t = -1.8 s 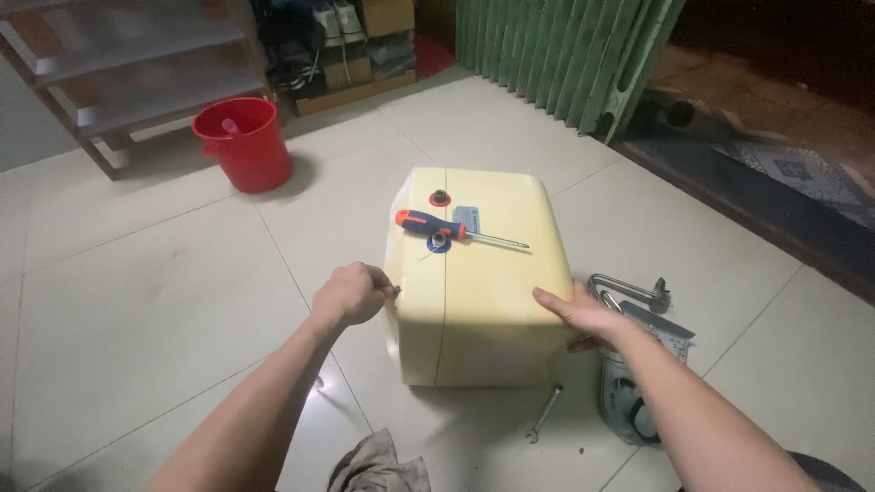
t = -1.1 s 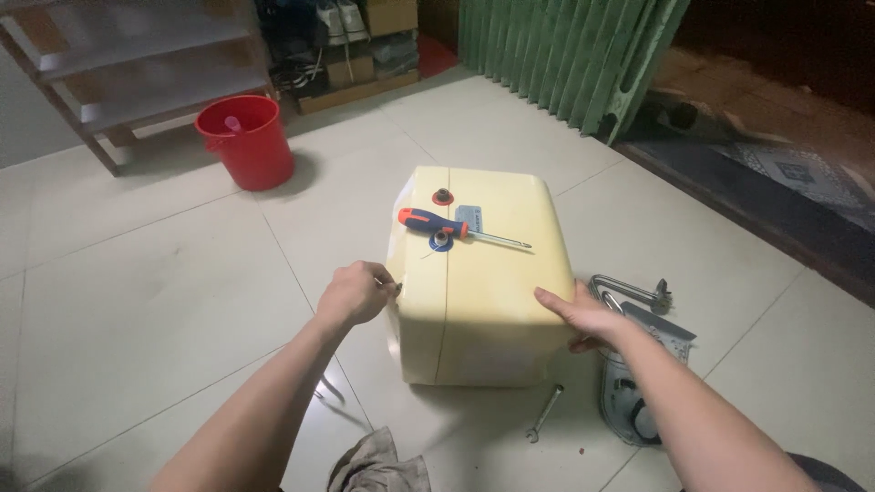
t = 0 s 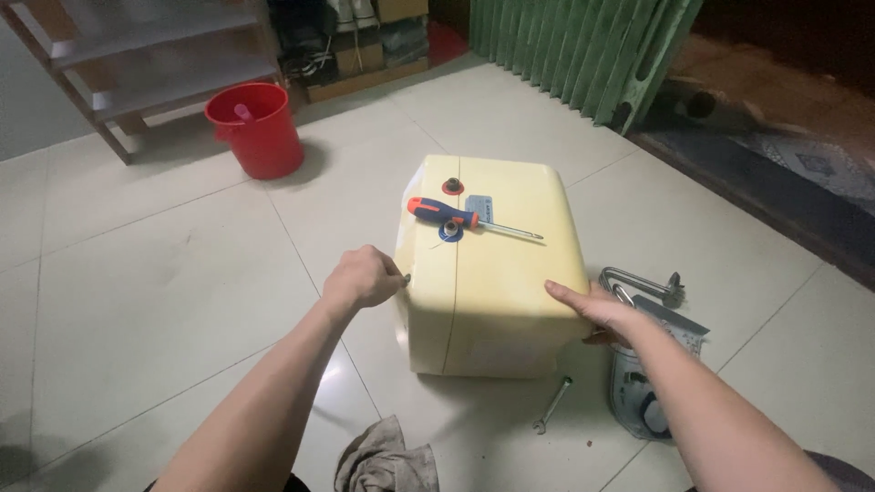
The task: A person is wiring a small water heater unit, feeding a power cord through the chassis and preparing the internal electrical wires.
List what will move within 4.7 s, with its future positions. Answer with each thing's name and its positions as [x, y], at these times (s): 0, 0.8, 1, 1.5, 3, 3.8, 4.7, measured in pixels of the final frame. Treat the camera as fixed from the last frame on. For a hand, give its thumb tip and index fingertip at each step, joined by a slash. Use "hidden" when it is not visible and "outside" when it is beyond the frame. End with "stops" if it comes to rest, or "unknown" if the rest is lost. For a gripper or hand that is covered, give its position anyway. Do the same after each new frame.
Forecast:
white power cord: [405, 279] [336, 372] [345, 376] [334, 370] [343, 411] [233, 311] [230, 337]
left hand: [397, 280]/[398, 279] [407, 284]/[399, 281] [409, 284]/[402, 281] [401, 290]/[401, 278] [404, 276]/[379, 295] [379, 269]/[378, 277] [384, 276]/[386, 276]

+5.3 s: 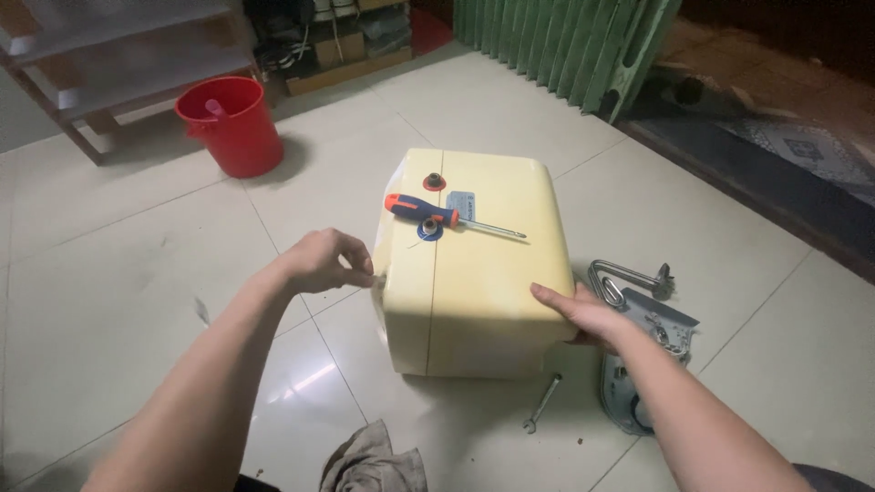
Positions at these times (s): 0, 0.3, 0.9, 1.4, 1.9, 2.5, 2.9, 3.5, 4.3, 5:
white power cord: [204, 314] [379, 278] [292, 368] [382, 286] [381, 280] [241, 323] [379, 280] [376, 279] [202, 256] [383, 283]
left hand: [368, 284]/[368, 272] [368, 267]/[372, 270] [373, 283]/[376, 273] [378, 282]/[374, 292] [374, 283]/[372, 282] [365, 270]/[365, 267] [373, 273]/[367, 273] [369, 279]/[371, 269] [364, 285]/[368, 296] [368, 278]/[375, 279]

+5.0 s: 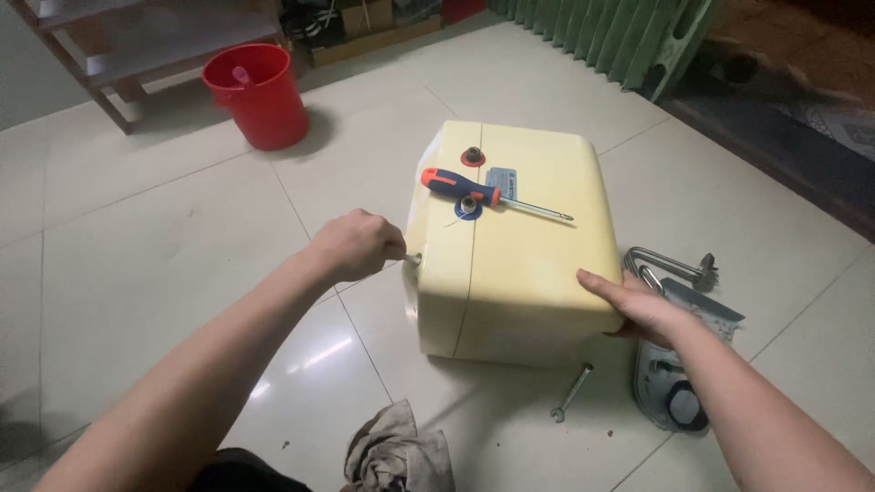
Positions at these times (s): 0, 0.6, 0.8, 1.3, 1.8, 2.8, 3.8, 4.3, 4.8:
white power cord: [410, 258] [186, 267] [184, 292] [202, 281] [298, 192] [264, 290] [408, 259] [408, 264] [320, 346]
left hand: [395, 253]/[402, 255] [382, 281]/[388, 264] [387, 260]/[390, 257] [405, 271]/[397, 267] [402, 254]/[393, 263] [398, 257]/[400, 264] [402, 256]/[402, 256] [395, 249]/[395, 275] [405, 258]/[395, 275]
right hand: [570, 272]/[602, 278] [563, 274]/[603, 278] [565, 274]/[601, 279] [569, 272]/[599, 278] [569, 270]/[602, 275] [547, 269]/[590, 281] [563, 277]/[595, 266] stops

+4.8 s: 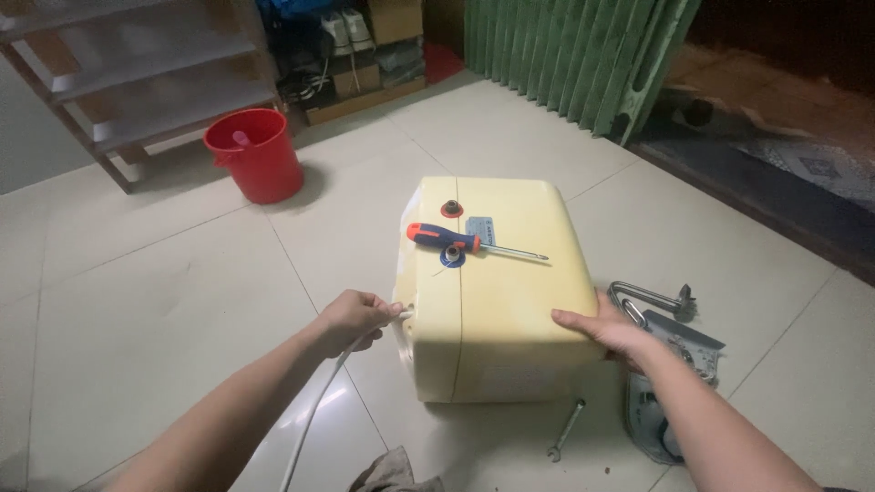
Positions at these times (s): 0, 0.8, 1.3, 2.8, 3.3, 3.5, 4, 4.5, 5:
white power cord: [317, 399] [241, 356] [393, 324] [265, 310] [395, 309] [397, 307] [211, 355] [230, 331] [307, 404]
left hand: [398, 308]/[389, 324] [384, 304]/[374, 306] [383, 323]/[387, 337] [398, 308]/[396, 323] [385, 316]/[390, 305] [385, 312]/[388, 303] [395, 306]/[392, 314] [387, 321]/[389, 311] [405, 305]/[403, 315]

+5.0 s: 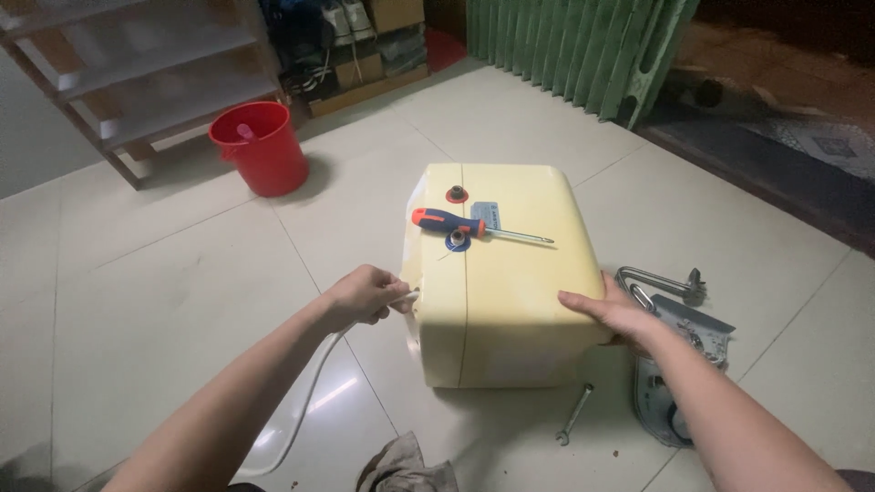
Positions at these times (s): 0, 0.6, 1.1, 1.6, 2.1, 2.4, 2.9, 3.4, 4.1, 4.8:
white power cord: [312, 385] [408, 294] [280, 268] [244, 332] [409, 298] [242, 357] [409, 297] [407, 297] [411, 300] [242, 306]
left hand: [407, 289]/[405, 299] [398, 294]/[401, 287] [404, 295]/[409, 301] [394, 305]/[402, 301] [396, 301]/[400, 298] [398, 304]/[394, 299] [398, 296]/[403, 304] [403, 296]/[404, 296] [401, 299]/[404, 295] [385, 290]/[387, 290]
right hand: [558, 294]/[587, 278] [555, 295]/[585, 281] [558, 296]/[589, 278] [555, 299]/[584, 279] [556, 298]/[587, 279] [557, 297]/[588, 277] [557, 297]/[586, 278] [563, 286]/[591, 280] [593, 265]/[595, 291] [585, 287]/[577, 298]

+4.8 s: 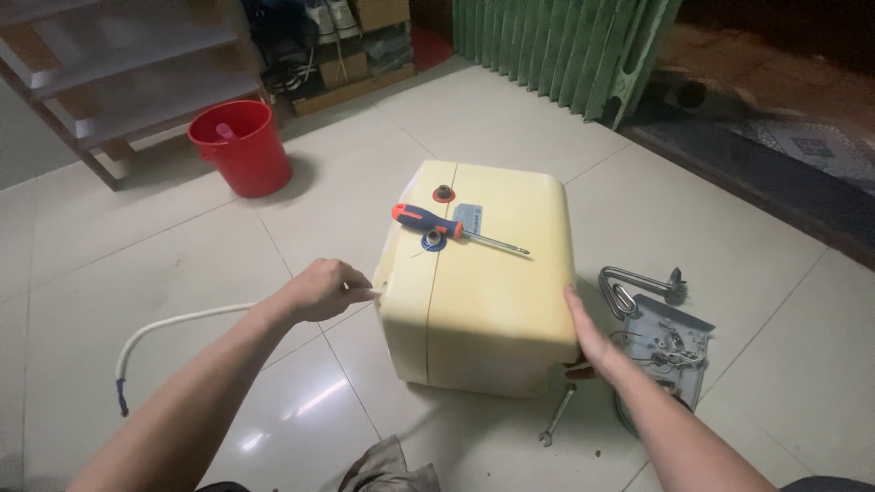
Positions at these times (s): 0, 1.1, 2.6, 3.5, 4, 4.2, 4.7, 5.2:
white power cord: [219, 312] [362, 297] [299, 340] [222, 283] [372, 300] [370, 298] [241, 300] [368, 295]
left hand: [367, 293]/[370, 293] [372, 308]/[369, 299] [373, 310]/[372, 303] [355, 298]/[358, 297] [361, 290]/[364, 307] [361, 286]/[363, 305] [350, 300]/[351, 291] [353, 293]/[354, 299]

